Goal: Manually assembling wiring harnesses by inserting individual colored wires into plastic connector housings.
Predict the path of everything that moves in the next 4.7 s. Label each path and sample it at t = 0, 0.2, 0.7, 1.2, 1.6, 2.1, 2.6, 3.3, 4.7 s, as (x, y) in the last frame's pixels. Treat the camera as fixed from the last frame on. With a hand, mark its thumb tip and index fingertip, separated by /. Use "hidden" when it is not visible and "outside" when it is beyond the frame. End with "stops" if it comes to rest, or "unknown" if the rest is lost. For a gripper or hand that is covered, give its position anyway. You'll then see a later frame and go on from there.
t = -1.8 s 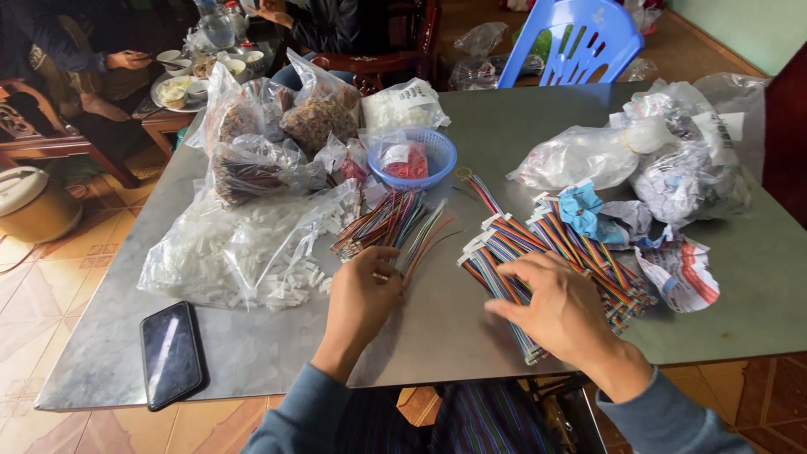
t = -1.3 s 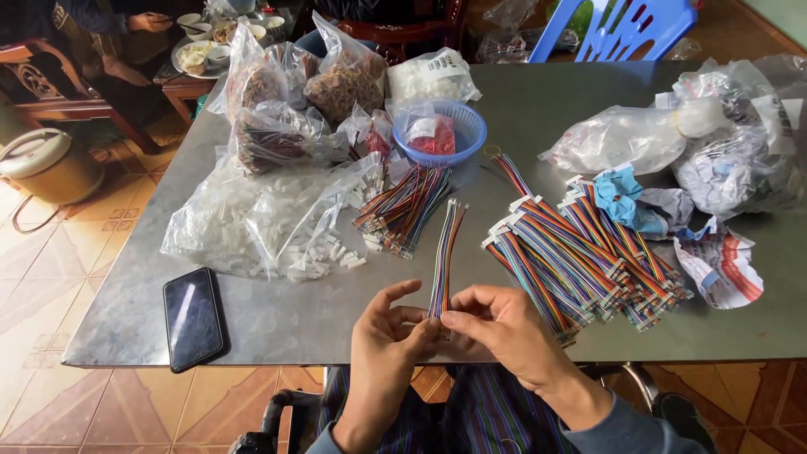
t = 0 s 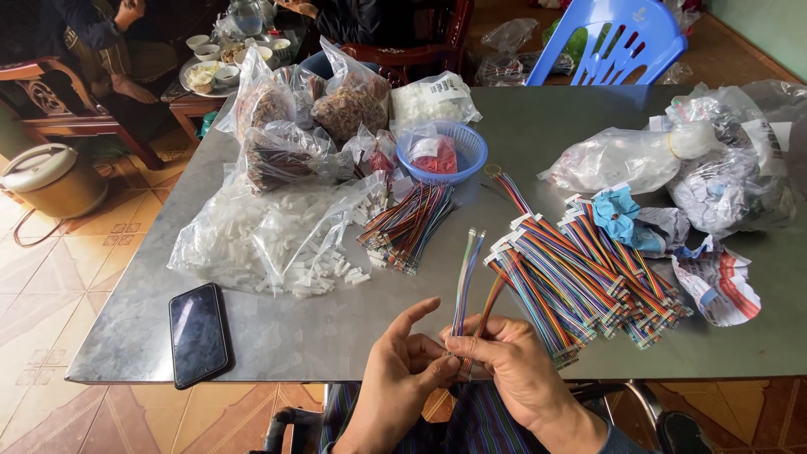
rainbow ribbon cable: (474, 303) (479, 316) (477, 320) (485, 352) (484, 389) (503, 403) (480, 364) (482, 314) (458, 303)
left hand: (457, 358)/(439, 303) (460, 376)/(443, 315) (464, 377)/(446, 354) (478, 414)/(458, 392) (452, 338)/(445, 330) (463, 345)/(454, 352) (441, 317)/(439, 338) (360, 280)/(359, 287) (434, 299)/(441, 287)
right hand: (450, 339)/(452, 334) (455, 326)/(462, 323) (453, 331)/(458, 334) (470, 304)/(471, 306) (447, 342)/(461, 357) (445, 363)/(487, 369) (443, 328)/(441, 340) (469, 322)/(482, 337) (450, 309)/(458, 327)

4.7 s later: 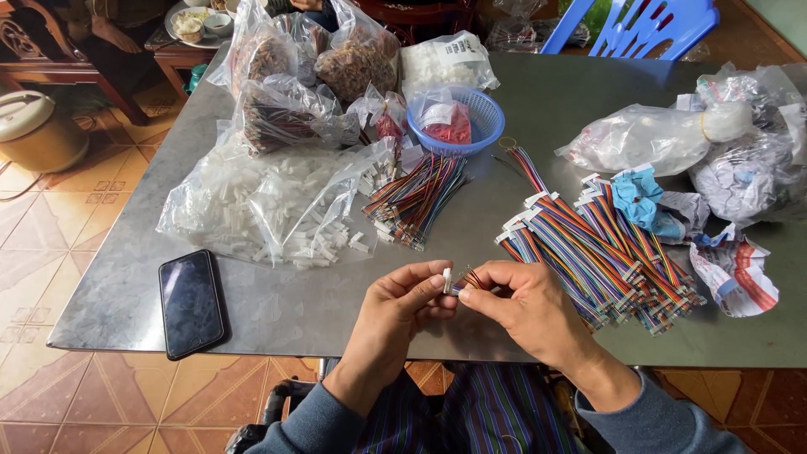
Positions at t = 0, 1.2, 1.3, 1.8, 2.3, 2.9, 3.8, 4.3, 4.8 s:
rainbow ribbon cable: (469, 285) (471, 288) (472, 288) (472, 291) (472, 290) (489, 319) (494, 324) (489, 323) (475, 294)
left hand: (443, 280)/(450, 267) (448, 293)/(455, 277) (447, 294)/(454, 276) (443, 289)/(451, 274) (443, 289)/(453, 276) (441, 288)/(451, 274) (452, 297)/(455, 267) stops

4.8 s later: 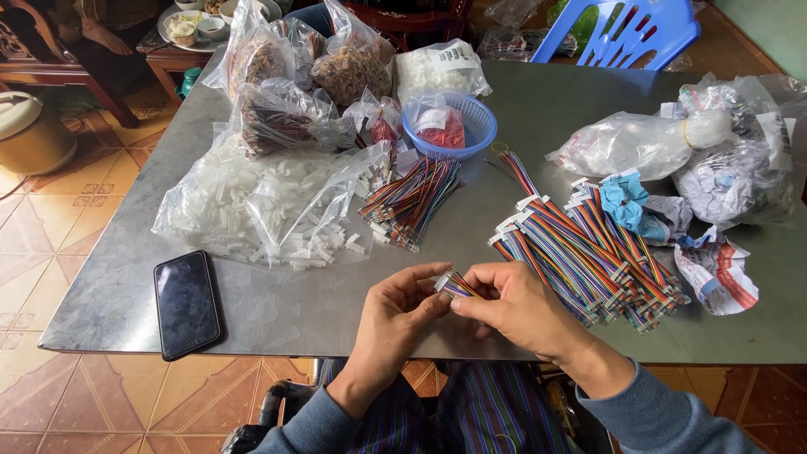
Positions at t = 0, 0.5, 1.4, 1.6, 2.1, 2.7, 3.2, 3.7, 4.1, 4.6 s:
rainbow ribbon cable: (469, 293) (480, 321) (467, 290) (462, 285) (467, 291) (462, 290) (465, 293) (455, 301) (492, 298) (459, 275)
white plastic connector housing: (443, 280) (446, 285) (438, 281) (439, 281) (441, 281) (444, 278) (451, 283) (448, 285) (487, 231) (451, 207)
left hand: (449, 295)/(451, 268) (451, 299)/(455, 274) (433, 284)/(442, 279) (435, 285)/(444, 279) (435, 286)/(444, 283) (439, 278)/(441, 297) (446, 284)/(446, 308) (441, 284)/(445, 305) (513, 354)/(489, 340) (475, 334)/(465, 354)
right hand: (451, 302)/(463, 314) (451, 307)/(476, 309) (447, 301)/(455, 309) (449, 295)/(453, 303) (448, 297)/(449, 305) (448, 293)/(453, 308) (453, 299)/(457, 315) (450, 298)/(456, 321) (487, 250)/(481, 254) (460, 331)/(464, 333)

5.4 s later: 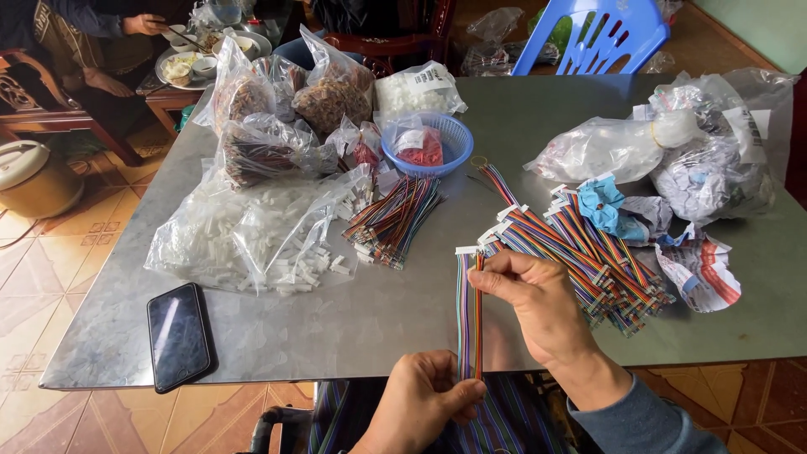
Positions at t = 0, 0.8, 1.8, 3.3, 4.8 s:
rainbow ribbon cable: (469, 318) (469, 398) (500, 365) (502, 380) (490, 366)
white plastic connector housing: (468, 250) (427, 335) (425, 329) (437, 314) (433, 312)
left hand: (485, 383)/(477, 393) (441, 331)/(430, 338) (423, 333)/(433, 330) (435, 321)/(439, 309) (432, 317)/(434, 306)
right hand: (473, 277)/(478, 283) (430, 344)/(449, 360) (454, 307)/(457, 320) (451, 316)/(455, 331) (443, 321)/(447, 330)

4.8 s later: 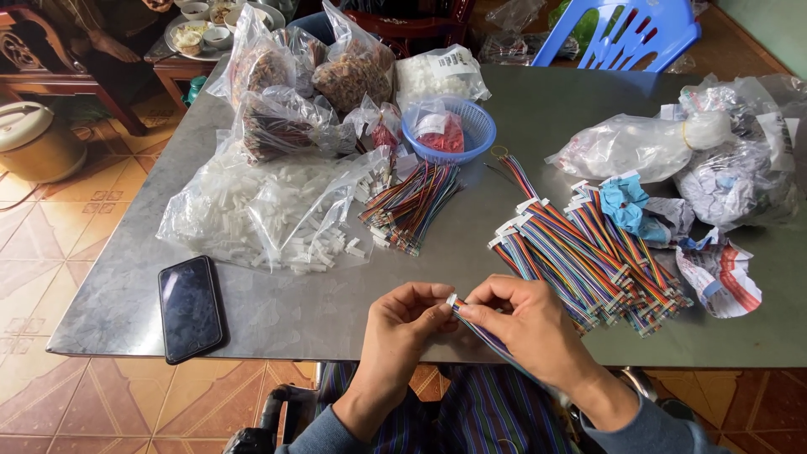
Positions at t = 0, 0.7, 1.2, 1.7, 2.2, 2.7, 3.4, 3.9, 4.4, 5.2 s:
rainbow ribbon cable: (507, 357) (460, 319) (491, 359) (472, 330) (484, 352) (491, 357) (503, 366) (507, 357) (506, 355) (508, 365)
white plastic connector housing: (451, 300) (453, 303) (451, 294) (447, 294) (445, 295) (451, 296) (463, 304) (472, 290) (471, 289) (465, 302)
small bunch of colored wires: (410, 204) (410, 204) (410, 204) (410, 204) (410, 204) (410, 204) (410, 204) (410, 204) (425, 189) (417, 210)
left hand: (451, 305)/(452, 294) (447, 307)/(450, 299) (447, 291)/(445, 315) (442, 285)/(441, 316) (439, 287)/(432, 316) (434, 281)/(456, 309) (462, 304)/(455, 320) (443, 254)/(424, 220) (412, 218)/(422, 219) (464, 313)/(467, 297)
right hand: (461, 310)/(465, 319) (457, 307)/(463, 323) (460, 318)/(461, 319) (458, 319)/(466, 325) (453, 324)/(474, 340) (461, 321)/(466, 331) (471, 340)/(492, 354) (479, 325)/(494, 341) (478, 324)/(492, 336) (477, 326)/(482, 339)

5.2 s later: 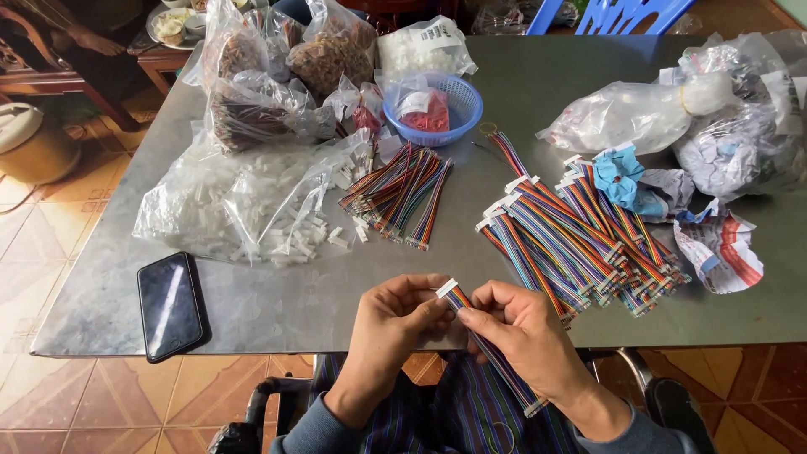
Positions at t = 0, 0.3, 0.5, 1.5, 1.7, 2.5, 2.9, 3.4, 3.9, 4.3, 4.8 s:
rainbow ribbon cable: (492, 351) (486, 354) (488, 356) (480, 354) (479, 351) (482, 346) (481, 346) (476, 341) stops
white plastic connector housing: (446, 288) (447, 290) (445, 289) (440, 285) (436, 281) (443, 280) (440, 279) (435, 273) stops
left hand: (446, 299)/(450, 282) (450, 302)/(450, 288) (450, 300)/(450, 285) (443, 289)/(441, 288) (436, 284)/(435, 287) (441, 296)/(449, 276) (442, 295)/(447, 274) (436, 289)/(440, 267) stops
right hand: (459, 312)/(465, 326) (454, 315)/(462, 321) (455, 312)/(459, 323) (445, 327)/(466, 342) (446, 328)/(459, 338) (459, 319)/(463, 329) stops

